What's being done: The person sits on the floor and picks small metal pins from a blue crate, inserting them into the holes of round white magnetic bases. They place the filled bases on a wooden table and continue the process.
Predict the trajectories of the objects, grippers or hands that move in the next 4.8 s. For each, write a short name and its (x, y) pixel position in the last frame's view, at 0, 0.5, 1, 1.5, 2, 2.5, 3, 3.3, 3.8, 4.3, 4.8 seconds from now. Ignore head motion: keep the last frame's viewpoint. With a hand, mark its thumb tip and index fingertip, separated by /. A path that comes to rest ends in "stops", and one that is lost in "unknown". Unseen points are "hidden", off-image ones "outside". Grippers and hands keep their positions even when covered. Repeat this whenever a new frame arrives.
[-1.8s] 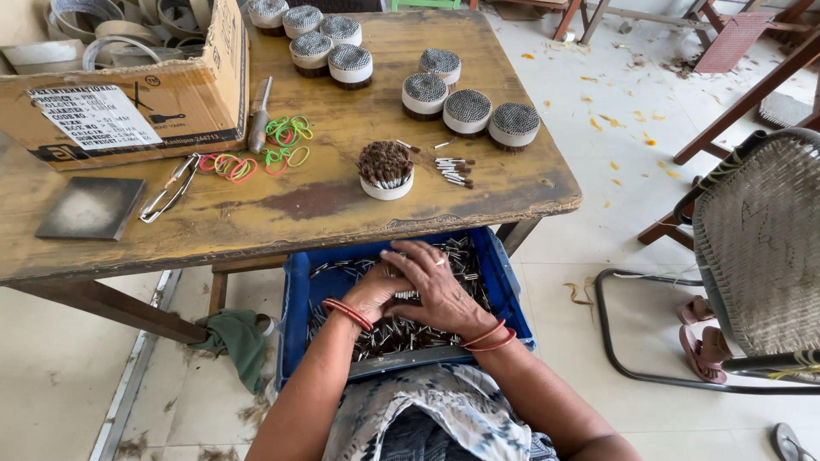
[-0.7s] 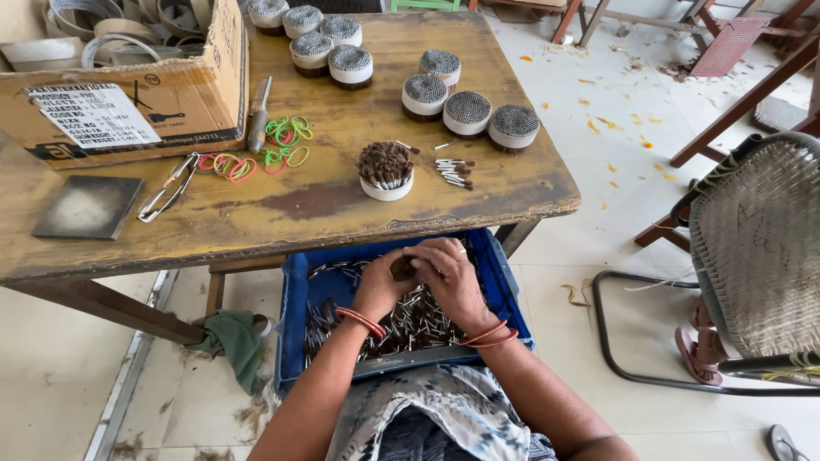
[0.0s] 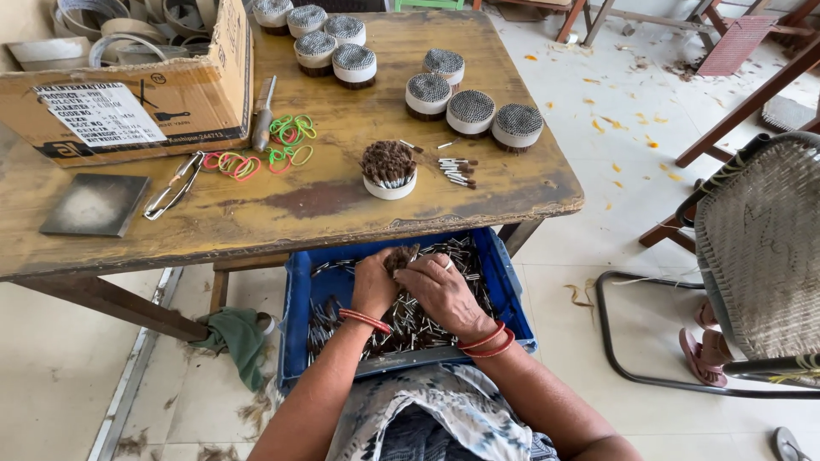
handful of metal pins with brown bristles: (401, 260) (395, 263) (408, 281) (402, 268) (420, 228) (386, 160) (366, 156) (347, 163) (338, 164) (363, 173) (345, 162)
left hand: (405, 268)/(405, 251) (407, 260)/(414, 254) (426, 289)/(432, 273) (412, 274)/(403, 260) (423, 246)/(413, 167) (388, 179)/(381, 164) (371, 146)/(368, 154) (359, 155)/(364, 157) (361, 161)/(359, 144) (387, 188)/(381, 152) (348, 153)/(360, 166)
right hand: (405, 290)/(397, 274) (420, 275)/(419, 267) (406, 308)/(395, 258) (417, 303)/(409, 250) (414, 253)/(408, 214) (399, 164)/(397, 151) (389, 178)/(386, 170) (400, 181)/(400, 172) (375, 186)/(367, 124) (370, 179)/(363, 158) (411, 191)/(406, 178)

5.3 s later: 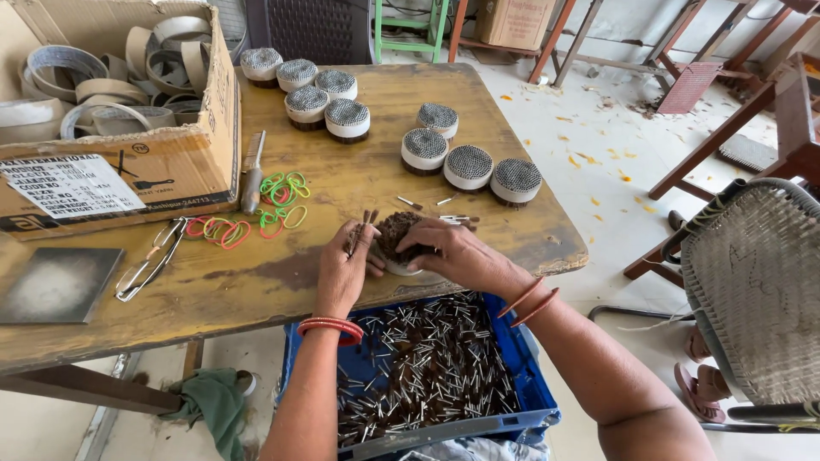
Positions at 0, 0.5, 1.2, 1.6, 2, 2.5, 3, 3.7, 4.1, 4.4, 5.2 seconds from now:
white ring filled with brown bristle tufts: (401, 245) (401, 245) (401, 245) (403, 246) (401, 242) (404, 245) (410, 248) (421, 245) (421, 245) (421, 245) (405, 252)
handful of metal pins with brown bristles: (360, 234) (351, 238) (362, 260) hidden hidden hidden hidden hidden hidden hidden hidden
small bunch of metal pins with bristles: (460, 222) (460, 222) (460, 222) (460, 222) (460, 222) (460, 222) (460, 222) (447, 218) (410, 257) (411, 257) hidden
left hand: (370, 227)/(377, 236) (367, 230)/(375, 230) (379, 253)/(358, 203) (423, 276)/(375, 202) (419, 274)/(376, 203) (423, 276)/(378, 204) (425, 269)/(375, 203) (404, 257)/(382, 224) (413, 261)/(409, 250) (412, 262)/(408, 252) (426, 287)/(382, 204)
right hand: (411, 268)/(406, 251) (384, 272)/(377, 206) (367, 268)/(352, 255) (421, 253)/(413, 249) (421, 255)/(411, 252) (420, 251)/(413, 246) (475, 252)/(456, 210) (458, 227)/(456, 220) (429, 262)/(425, 249) (421, 261)/(408, 242) (428, 268)/(412, 263)

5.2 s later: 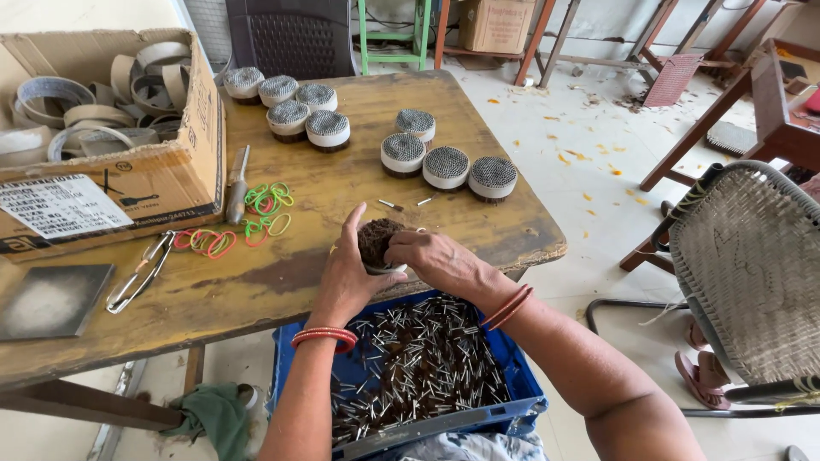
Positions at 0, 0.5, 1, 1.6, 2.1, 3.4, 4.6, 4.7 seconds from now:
left hand: (405, 279)/(356, 202) (409, 279)/(358, 204) (403, 278)/(350, 209) (401, 268)/(347, 206) (405, 282)/(397, 286) (444, 404)/(415, 330) (399, 321)/(408, 330) (393, 306)/(413, 317)
right hand: (405, 261)/(389, 257) (401, 254)/(394, 252) (392, 248)/(377, 204) (391, 198)/(399, 198) (456, 317)/(455, 309) (458, 427)/(454, 400) (434, 316)/(431, 312) (423, 340)/(418, 332)

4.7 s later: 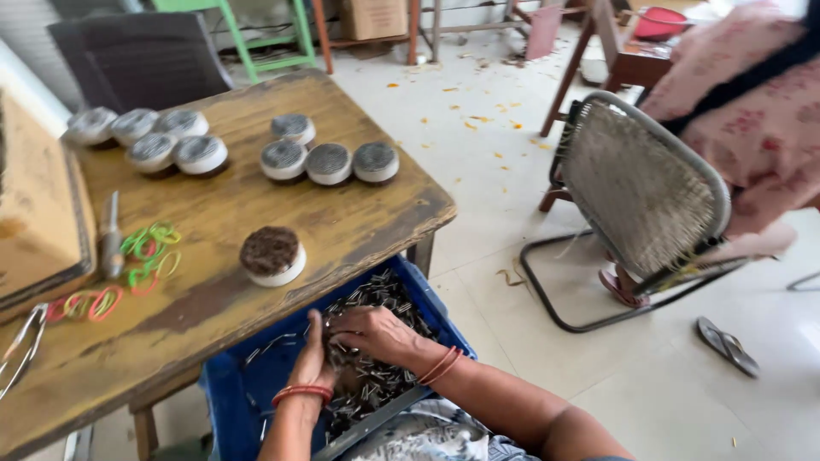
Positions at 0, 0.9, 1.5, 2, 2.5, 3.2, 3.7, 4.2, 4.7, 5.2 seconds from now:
handful of metal pins with brown bristles: (333, 341) (328, 329) (325, 324) (335, 321) (337, 329) (326, 333) (327, 332) (324, 333) (313, 330) (328, 325)
left hand: (314, 315)/(340, 320) (349, 324)/(345, 316) (340, 318)/(341, 312) (363, 321)/(363, 318) (353, 345)/(335, 309) (355, 340)/(352, 327) (345, 328)/(346, 324) (321, 312)/(329, 314) (326, 316)/(336, 316) (357, 335)/(346, 323)
right hand: (338, 340)/(333, 333) (341, 324)/(342, 314) (337, 341)/(335, 330) (363, 308)/(354, 300) (334, 347)/(323, 327) (328, 352)/(317, 309) (344, 333)/(332, 320) (340, 380)/(316, 355) (326, 372)/(317, 346) (347, 343)/(333, 334)

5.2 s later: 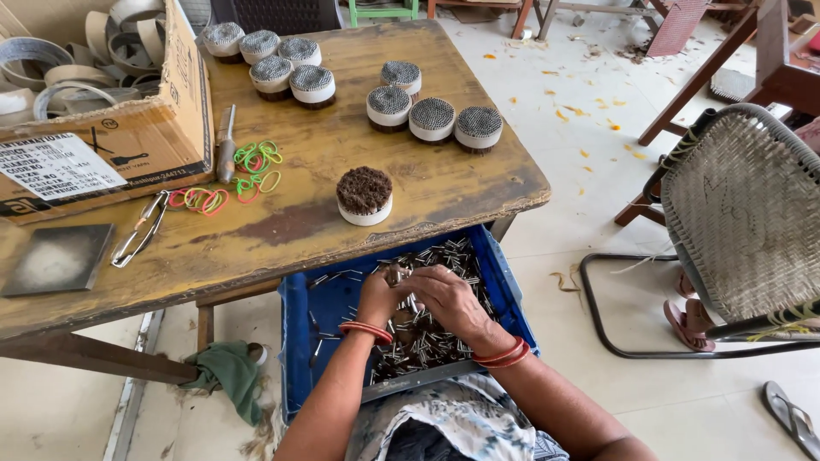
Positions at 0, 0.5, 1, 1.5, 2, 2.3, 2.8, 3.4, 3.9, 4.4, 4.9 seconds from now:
left hand: (417, 292)/(408, 278) (415, 291)/(419, 282) (401, 272)/(405, 269) (415, 292)/(417, 276) (409, 284)/(413, 273) (389, 262)/(391, 261) (418, 282)/(420, 271) (399, 268)/(405, 264) (418, 300)/(419, 275) (395, 267)/(403, 265) (401, 262)/(406, 259)
right hand: (415, 296)/(405, 283) (396, 314)/(391, 259) (423, 280)/(413, 267) (400, 314)/(388, 262) (408, 290)/(402, 277) (414, 288)/(401, 273) (422, 270)/(420, 263) (410, 282)/(411, 271) (400, 318)/(386, 269) (403, 305)/(392, 298) (426, 273)/(415, 258)

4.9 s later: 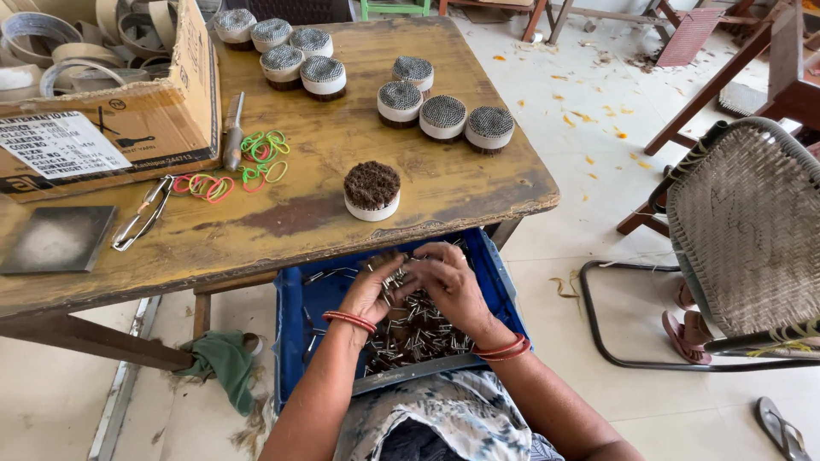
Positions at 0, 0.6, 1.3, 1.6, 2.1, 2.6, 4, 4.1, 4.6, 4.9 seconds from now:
left hand: (399, 260)/(405, 257) (418, 278)/(419, 268) (412, 284)/(415, 278) (406, 265)/(409, 262) (413, 284)/(420, 273) (407, 270)/(412, 263) (410, 285)/(408, 257) (410, 286)/(412, 264) (399, 260)/(403, 255) (418, 286)/(412, 263)
right hand: (425, 271)/(414, 256) (422, 266)/(419, 259) (402, 302)/(395, 280) (421, 272)/(422, 258) (405, 287)/(398, 278) (409, 287)/(406, 276) (409, 288)/(403, 276) (406, 288)/(401, 276) (415, 273)/(418, 260) (393, 312)/(384, 263)

